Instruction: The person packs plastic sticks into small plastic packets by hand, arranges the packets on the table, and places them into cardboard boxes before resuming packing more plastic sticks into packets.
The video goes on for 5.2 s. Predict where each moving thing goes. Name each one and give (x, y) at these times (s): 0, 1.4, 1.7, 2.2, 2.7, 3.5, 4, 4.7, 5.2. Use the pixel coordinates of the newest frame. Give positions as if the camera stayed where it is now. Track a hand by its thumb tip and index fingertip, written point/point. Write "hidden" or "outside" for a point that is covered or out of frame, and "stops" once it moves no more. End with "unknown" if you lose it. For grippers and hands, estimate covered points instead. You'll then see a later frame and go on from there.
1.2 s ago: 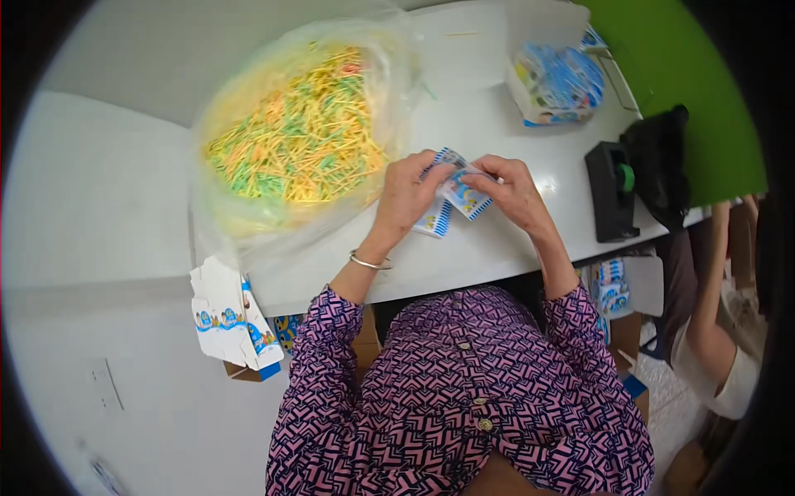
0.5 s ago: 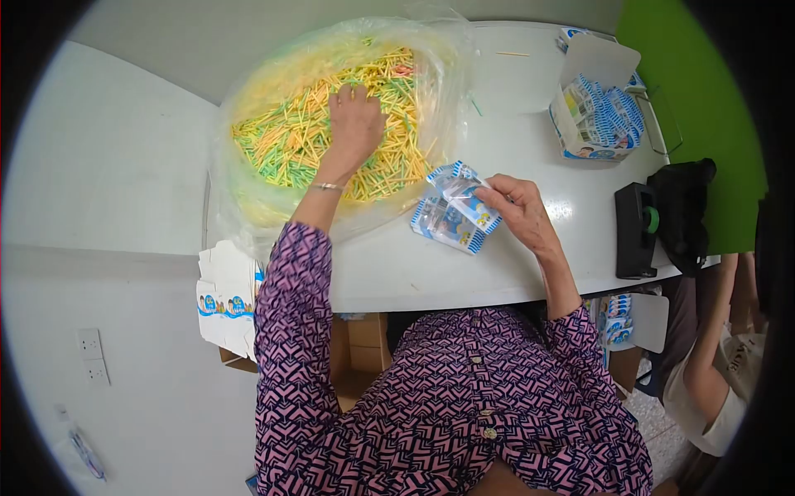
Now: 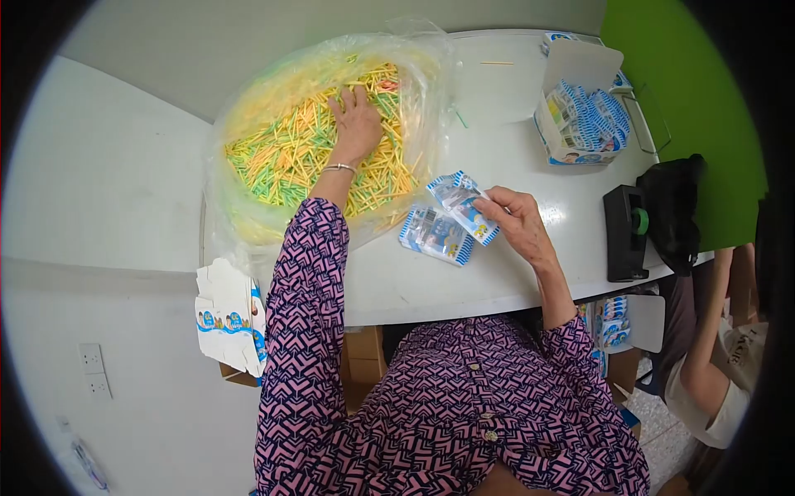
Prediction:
clear plastic packet with blue striped edges: (465, 206) (366, 118) (358, 128) (379, 164) (388, 174) (386, 169) (426, 146) (415, 169) (408, 185)
small bunch of yellow plastic sticks: hidden (344, 139) (317, 130) (319, 123) (341, 141) (388, 173) (426, 159) (414, 181) (408, 194)
left hand: (369, 119)/(365, 115) (330, 121)/(342, 121) (294, 120)/(307, 119) (305, 102)/(326, 105) (345, 129)/(371, 132) (385, 154)/(377, 123) (356, 158)/(352, 149) (337, 143)/(332, 132) (371, 131)/(375, 122)
right hand: (479, 204)/(476, 213) (361, 124)/(355, 122) (364, 127)/(361, 130) (389, 165)/(385, 172) (396, 172)/(392, 178) (400, 168)/(391, 170) (424, 154)/(417, 151) (418, 175)/(412, 178) (414, 189)/(412, 197)

